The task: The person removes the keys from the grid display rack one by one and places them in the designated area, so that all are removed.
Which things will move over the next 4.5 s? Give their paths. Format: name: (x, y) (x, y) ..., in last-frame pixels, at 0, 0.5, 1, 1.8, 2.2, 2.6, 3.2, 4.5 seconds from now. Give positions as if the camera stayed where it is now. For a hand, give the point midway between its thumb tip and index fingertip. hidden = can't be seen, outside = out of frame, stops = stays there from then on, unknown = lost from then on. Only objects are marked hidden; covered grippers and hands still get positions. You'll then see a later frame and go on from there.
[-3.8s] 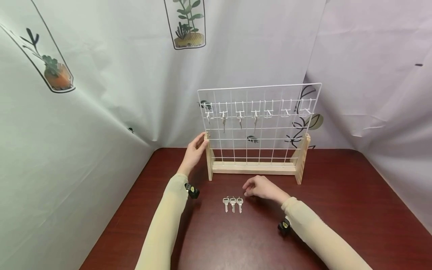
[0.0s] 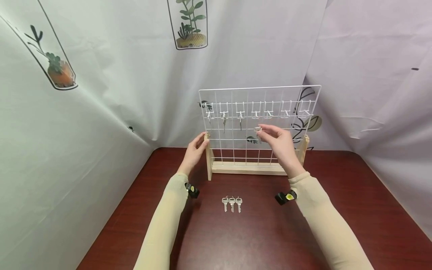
silver key: (259, 133) (260, 147) (259, 162) (255, 185) (251, 190) (249, 199) (248, 204) (247, 205)
right hand: (256, 128) (258, 141) (257, 157) (252, 180) (251, 186) (247, 195) (245, 200) (246, 199)

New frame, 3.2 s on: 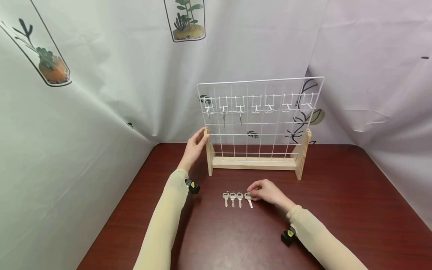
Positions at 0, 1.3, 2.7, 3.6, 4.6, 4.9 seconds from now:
right hand: (246, 196) (246, 194) (251, 203) (249, 203) (250, 201) (256, 194)

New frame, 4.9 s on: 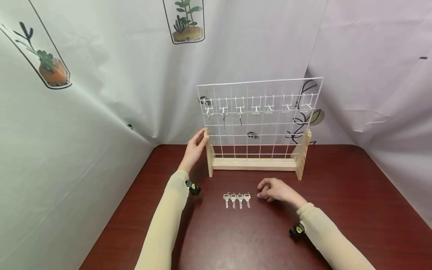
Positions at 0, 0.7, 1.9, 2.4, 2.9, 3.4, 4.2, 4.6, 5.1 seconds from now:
right hand: (256, 195) (260, 160) (243, 123) (240, 119) (237, 118) (236, 118) (239, 117) stops

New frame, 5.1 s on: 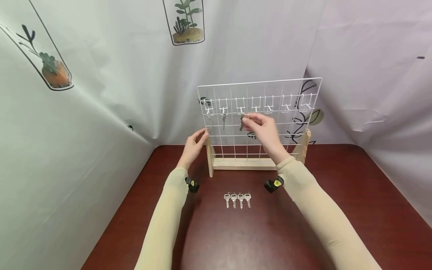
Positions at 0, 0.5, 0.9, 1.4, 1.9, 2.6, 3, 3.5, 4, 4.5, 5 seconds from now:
silver key: (242, 122) (260, 138) (273, 150) (276, 160) (267, 182) (259, 193) (258, 199) stops
right hand: (241, 117) (259, 134) (273, 145) (276, 157) (266, 179) (257, 191) (255, 198) stops

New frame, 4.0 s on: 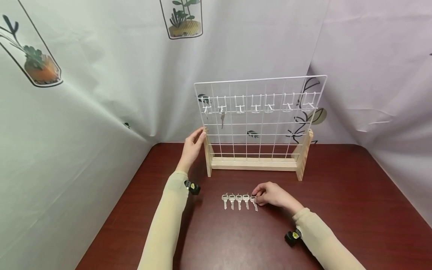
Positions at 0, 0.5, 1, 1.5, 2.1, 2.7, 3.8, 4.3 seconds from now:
right hand: (252, 202) (252, 201) (252, 201) (252, 202) (251, 201) (251, 186) (235, 142) (228, 130)

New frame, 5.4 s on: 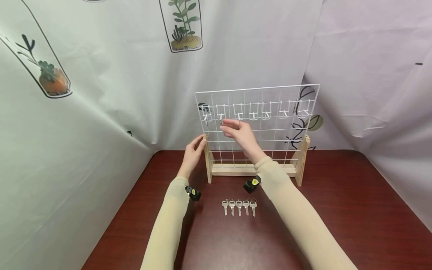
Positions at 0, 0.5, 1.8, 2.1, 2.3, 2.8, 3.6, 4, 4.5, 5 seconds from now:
silver key: (221, 125) (220, 125) (220, 127) (220, 128) (222, 129) (231, 136) (248, 145) (254, 151) (260, 157) (266, 164)
right hand: (218, 123) (217, 123) (217, 123) (216, 124) (218, 126) (228, 130) (245, 137) (251, 144) (258, 151) (265, 160)

